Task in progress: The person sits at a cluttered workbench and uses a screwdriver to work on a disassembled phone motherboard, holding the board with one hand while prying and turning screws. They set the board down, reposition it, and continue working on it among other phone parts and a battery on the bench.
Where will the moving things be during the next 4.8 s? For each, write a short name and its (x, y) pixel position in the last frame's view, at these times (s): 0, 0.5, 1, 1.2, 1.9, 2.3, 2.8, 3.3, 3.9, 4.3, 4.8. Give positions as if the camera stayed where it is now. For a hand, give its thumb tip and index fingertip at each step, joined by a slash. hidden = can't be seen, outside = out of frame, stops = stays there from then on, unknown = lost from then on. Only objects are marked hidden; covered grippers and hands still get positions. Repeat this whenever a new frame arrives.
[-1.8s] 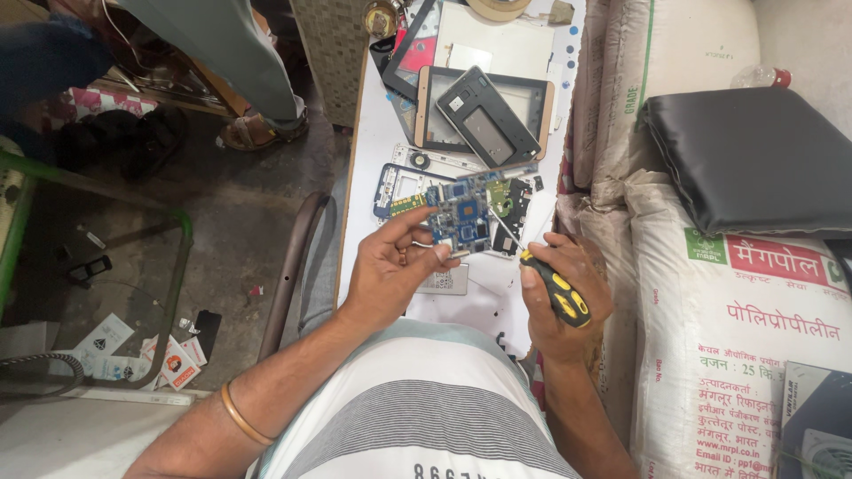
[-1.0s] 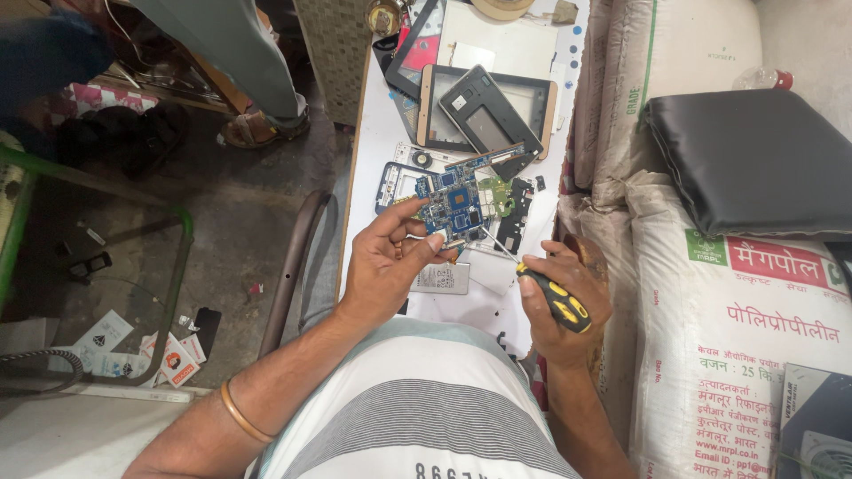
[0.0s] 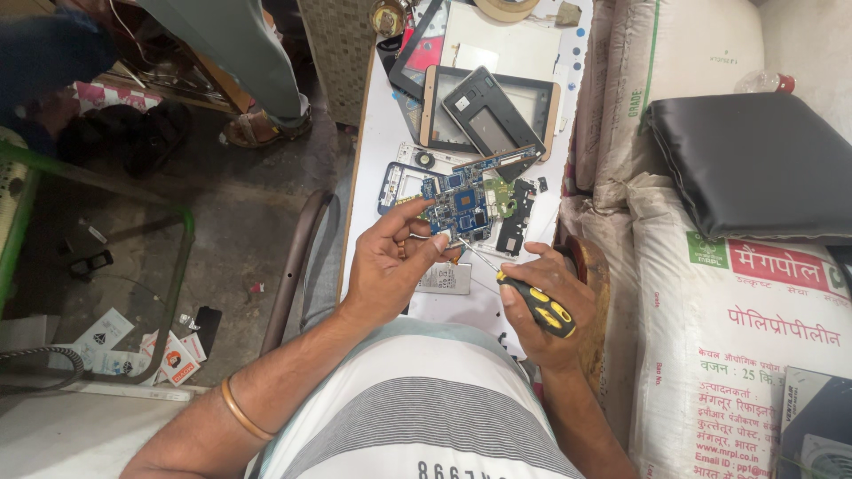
blue phone motherboard: (466, 201) (466, 209) (490, 240) (487, 234) (482, 229) (487, 228) (474, 227) (482, 230) (464, 194) (467, 201) (470, 198)
black and yellow screwdriver: (518, 287) (563, 265) (528, 263) (525, 257) (515, 258) (517, 258) (508, 252) (521, 245) (513, 238) (514, 245) (523, 245)
left hand: (438, 243)/(436, 203) (442, 250)/(438, 209) (465, 277)/(463, 222) (465, 282)/(453, 205) (463, 274)/(460, 267) (459, 266)/(461, 246) (453, 266)/(431, 177) (456, 280)/(449, 180) (454, 247)/(432, 153) (444, 237)/(433, 165) (431, 214)/(436, 172)
right hand: (504, 287)/(510, 266) (548, 268)/(558, 248) (502, 269)/(514, 243) (501, 264)/(512, 238) (486, 265)/(502, 238) (484, 266)/(502, 238) (480, 261)/(494, 233) (494, 251)/(498, 225) (491, 248)/(500, 218) (490, 251)/(502, 225) (495, 248)/(508, 224)

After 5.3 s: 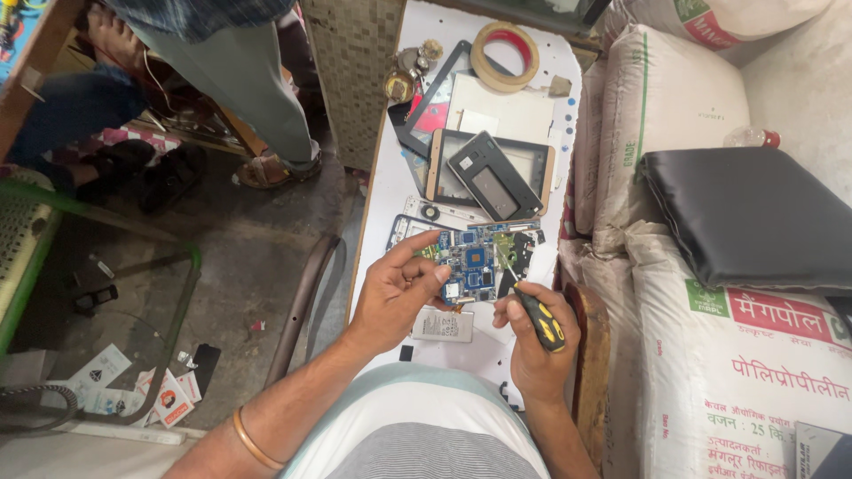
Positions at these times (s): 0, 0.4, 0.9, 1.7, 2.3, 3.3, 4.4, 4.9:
blue phone motherboard: (474, 258) (484, 277) (474, 286) (473, 288) (470, 289) (477, 279) (469, 271) (455, 258)
black and yellow screwdriver: (528, 303) (521, 308) (519, 317) (520, 315) (515, 316) (525, 308) (482, 344) (535, 335)
left hand: (442, 273)/(442, 235) (451, 286)/(457, 249) (440, 270)/(454, 262) (439, 278)/(459, 264) (438, 277)/(457, 264) (470, 337)/(456, 243) (465, 325)/(449, 245) (452, 310)/(428, 227)
right hand: (514, 308)/(520, 288) (499, 316)/(511, 291) (494, 321)/(505, 297) (497, 317)/(507, 297) (493, 319)/(501, 298) (511, 308)/(515, 288) (468, 332)/(472, 311) (530, 337)/(522, 318)

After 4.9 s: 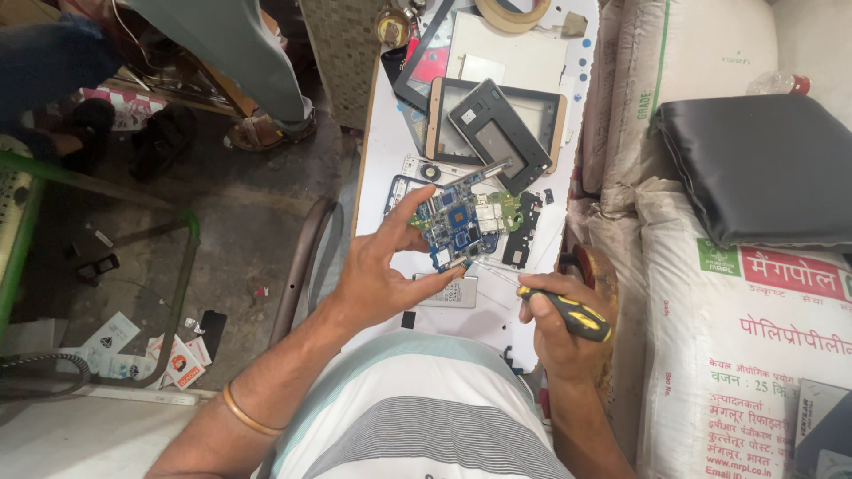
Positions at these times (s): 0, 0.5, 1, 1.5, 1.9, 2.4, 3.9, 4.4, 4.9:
blue phone motherboard: (458, 218) (470, 236) (471, 228) (486, 250) (483, 248) (487, 244) stops
black and yellow screwdriver: (543, 298) (537, 299) (552, 259) (525, 263) stops
left hand: (455, 274)/(428, 185) (458, 282)/(449, 209) (459, 288)/(447, 194) (466, 310)/(468, 214) (466, 307)/(467, 209) (461, 271)/(469, 240) (455, 256)/(459, 268) (454, 264)/(455, 273) (452, 255)/(456, 271)
right hand: (537, 300)/(529, 280) (532, 293)/(518, 285) (541, 263)/(542, 241) (510, 260)/(504, 244) (502, 262)/(499, 246) (501, 264)/(500, 247) (502, 261)/(498, 244) stops

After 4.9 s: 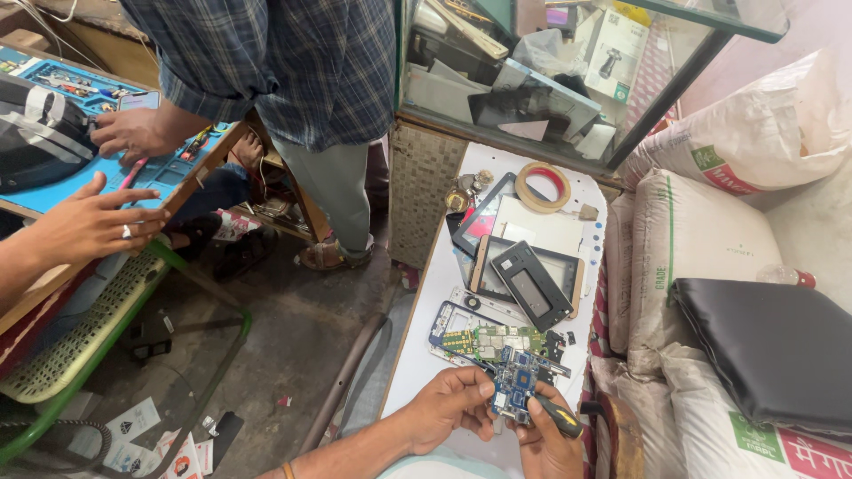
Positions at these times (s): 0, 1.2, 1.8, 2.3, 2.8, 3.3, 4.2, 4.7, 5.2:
left hand: (487, 383)/(489, 400) (487, 395)/(487, 405) (486, 380)/(487, 390) (487, 387)/(490, 396) (486, 386)/(494, 383) (488, 382)/(494, 361) (506, 428)/(504, 347) (503, 424)/(502, 358) (506, 428)/(499, 370)

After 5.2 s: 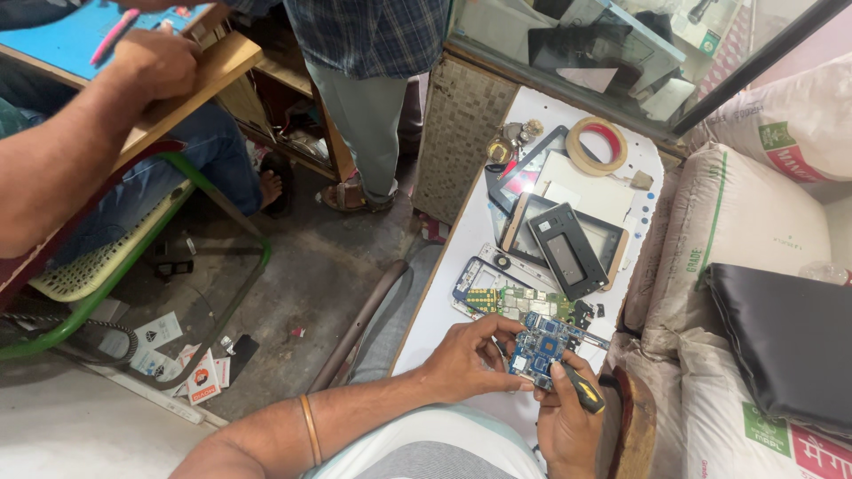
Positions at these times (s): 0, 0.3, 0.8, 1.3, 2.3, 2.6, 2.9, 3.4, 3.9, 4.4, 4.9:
left hand: (524, 390)/(522, 333) (523, 394)/(519, 338) (523, 387)/(525, 329) (523, 381)/(526, 319) (522, 368)/(514, 337) (519, 353)/(512, 354) (517, 349)/(511, 355) (513, 347)/(509, 354) (507, 345)/(511, 352) stops

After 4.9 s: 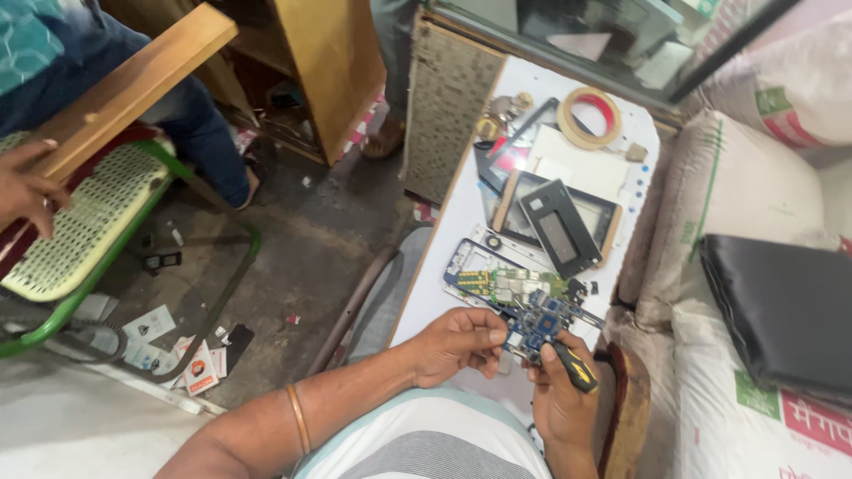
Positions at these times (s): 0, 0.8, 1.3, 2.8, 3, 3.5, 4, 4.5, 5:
right hand: (549, 351)/(552, 334) (544, 354)/(546, 337) (540, 356)/(544, 338) (539, 343)/(545, 328) stops

